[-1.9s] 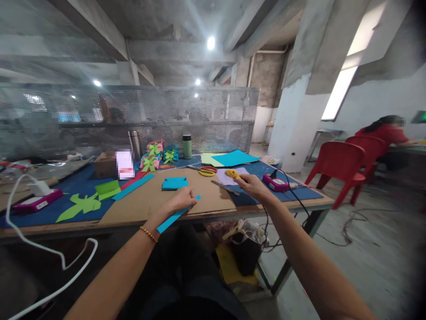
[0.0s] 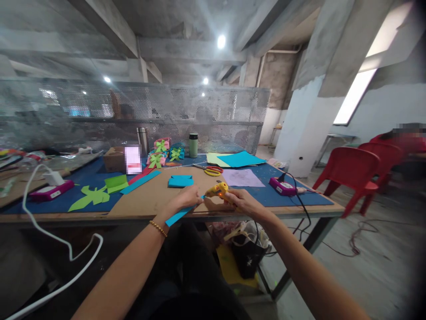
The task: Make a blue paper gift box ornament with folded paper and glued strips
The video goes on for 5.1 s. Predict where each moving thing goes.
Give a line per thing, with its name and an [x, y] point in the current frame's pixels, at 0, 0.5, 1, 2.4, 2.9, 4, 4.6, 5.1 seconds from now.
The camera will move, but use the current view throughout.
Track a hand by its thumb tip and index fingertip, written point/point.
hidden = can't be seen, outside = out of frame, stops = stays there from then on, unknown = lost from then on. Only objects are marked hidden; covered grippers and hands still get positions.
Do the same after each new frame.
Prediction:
long blue paper strip: [183, 212] [183, 213] [183, 213] [204, 173] [203, 191] [195, 167] [195, 171] [196, 174]
folded blue paper box: [180, 181] [180, 181] [180, 181] [180, 181] [180, 181] hidden [185, 174] [187, 177]
yellow hot glue gun: [219, 190] [218, 190] [219, 190] [247, 183] stops
left hand: [201, 201]/[199, 201] [202, 201]/[199, 203] [201, 201]/[199, 202] [204, 173]/[201, 179] [201, 168]/[204, 171] unknown
right hand: [223, 192]/[226, 205] [222, 193]/[225, 206] [222, 193]/[225, 205] [202, 185]/[199, 189] [208, 174]/[209, 178] [201, 168]/[201, 170] [202, 170]/[201, 173] [203, 174]/[201, 176]

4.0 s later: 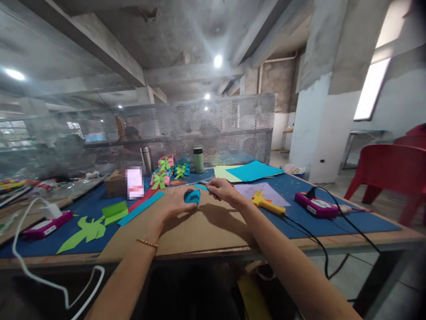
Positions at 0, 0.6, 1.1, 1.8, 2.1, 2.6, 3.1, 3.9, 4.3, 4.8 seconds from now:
long blue paper strip: [200, 188] [201, 191] [201, 196] [202, 197] [201, 197] [199, 198] [198, 197] [186, 207] [182, 214] [182, 216]
folded blue paper box: hidden [189, 196] [191, 200] [192, 202] [191, 202] [192, 203] [193, 202] [183, 231] [177, 241] [177, 246]
right hand: [206, 188]/[207, 191] [208, 191]/[208, 194] [209, 195]/[208, 197] [209, 196]/[208, 199] [208, 196]/[207, 200] [208, 194]/[208, 200] [204, 196]/[204, 200] [194, 209]/[195, 212] [189, 216]/[189, 219] [188, 218]/[188, 220]

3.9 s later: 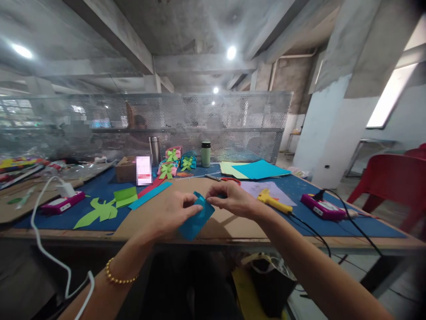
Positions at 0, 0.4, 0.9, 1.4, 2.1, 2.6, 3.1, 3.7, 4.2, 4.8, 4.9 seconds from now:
long blue paper strip: [200, 197] [197, 204] [196, 206] [197, 207] [196, 206] [195, 208] [198, 209] [197, 209] [205, 200] [205, 179] [207, 176]
folded blue paper box: [196, 220] [191, 228] [190, 232] [191, 232] [190, 231] [188, 233] [189, 235] [188, 236] [189, 244] [194, 226] [194, 225]
left hand: [201, 206]/[199, 214] [198, 217]/[192, 225] [196, 220]/[193, 227] [198, 220]/[192, 229] [196, 220]/[189, 228] [197, 219]/[188, 228] [200, 215]/[193, 226] [199, 216]/[192, 227] [195, 215]/[190, 227] [197, 201]/[196, 210] [196, 203]/[197, 209]
right hand: [207, 200]/[208, 203] [203, 206]/[202, 208] [202, 208]/[202, 210] [202, 209]/[202, 211] [202, 210]/[201, 212] [201, 210]/[200, 212] [203, 209]/[202, 212] [202, 210]/[202, 212] [210, 190]/[208, 194] [197, 191]/[202, 198] [198, 191]/[202, 198]

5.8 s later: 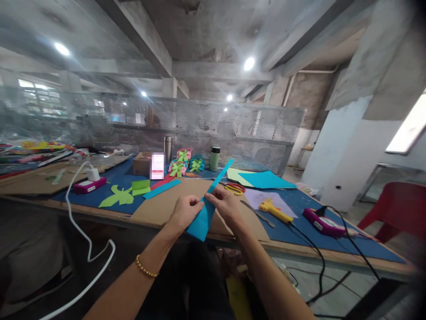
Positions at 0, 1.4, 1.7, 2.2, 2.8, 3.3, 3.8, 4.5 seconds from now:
long blue paper strip: [219, 179] [197, 243] [196, 238] [198, 241] [196, 246] [199, 229] [209, 237] [213, 234]
folded blue paper box: [201, 221] [204, 222] [204, 216] [209, 218] [209, 222] [202, 202] [208, 206] [206, 201]
left hand: [204, 202]/[200, 209] [203, 207]/[202, 209] [203, 207]/[203, 207] [207, 210]/[209, 211] [208, 213]/[210, 213] [202, 197]/[201, 198] [206, 198]/[205, 200] [203, 196]/[202, 194]
right hand: [206, 195]/[209, 198] [205, 210]/[199, 198] [215, 205]/[204, 192] [212, 196]/[211, 198] [210, 199]/[211, 202] [222, 213]/[220, 209] [206, 219]/[208, 209] [209, 221]/[209, 227]

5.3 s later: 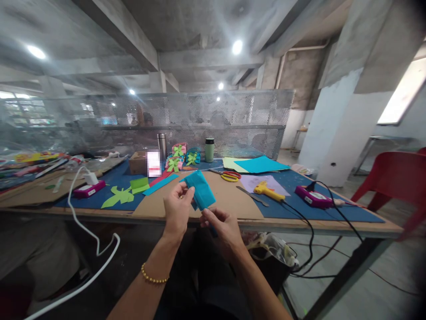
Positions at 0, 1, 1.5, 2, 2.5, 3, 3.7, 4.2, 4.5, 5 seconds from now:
long blue paper strip: [201, 203] [203, 204] [203, 205] [215, 234] [220, 226] [226, 210] [205, 184] [199, 181] [191, 179] [198, 188]
folded blue paper box: [200, 190] [204, 193] [205, 195] [203, 201] [205, 214] [207, 226] [195, 217] [193, 210] [185, 210] [185, 227]
scissors with yellow and red handles: [228, 176] [228, 176] [228, 176] [228, 176] [228, 176] [228, 176] [228, 176] [224, 175] [225, 177] [246, 196]
left hand: [195, 186]/[194, 185] [200, 189]/[198, 187] [209, 202]/[204, 210] [207, 205]/[198, 210] [203, 212]/[205, 195] [213, 217]/[215, 211] [198, 206]/[195, 208] [199, 202]/[195, 208] [189, 199]/[185, 206] [189, 213]/[186, 221]
right hand: [204, 209]/[202, 217] [207, 211]/[208, 220] [210, 213]/[209, 221] [217, 218]/[205, 209] [214, 217]/[207, 213] [214, 213]/[209, 215] [257, 199]/[253, 202] [227, 176]/[228, 175] [221, 174]/[222, 171] [237, 197]/[233, 188]

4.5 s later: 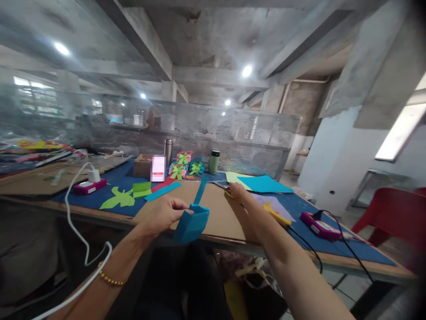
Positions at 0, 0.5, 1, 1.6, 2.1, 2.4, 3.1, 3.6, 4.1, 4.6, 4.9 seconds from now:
long blue paper strip: [200, 192] [209, 203] [216, 212] [219, 216] [219, 216] [220, 216] [221, 216] [222, 182] hidden hidden hidden
folded blue paper box: [191, 225] [192, 245] [197, 254] [198, 257] [199, 257] [199, 258] [199, 258] [208, 209] [204, 203] [218, 216] [219, 226]
scissors with yellow and red handles: [228, 192] [253, 218] [252, 264] [254, 265] [253, 263] [252, 262] [252, 263] [241, 213] [234, 205] [228, 211] [234, 209]
left hand: [196, 213]/[191, 220] [198, 230]/[193, 238] [203, 238]/[199, 244] [205, 244]/[202, 249] [207, 244]/[200, 250] [207, 243]/[200, 250] [208, 244]/[203, 250] [210, 201]/[208, 202] [209, 197]/[206, 198] [216, 212]/[217, 213] [214, 216]/[221, 216]
right hand: [224, 189]/[226, 185] [246, 218]/[240, 206] [242, 273]/[231, 251] [242, 276]/[233, 252] [241, 272]/[234, 252] [241, 273]/[232, 251] [241, 273]/[235, 256] [230, 216]/[230, 208] [224, 204]/[226, 202] [225, 203]/[224, 199] [230, 230]/[223, 216]

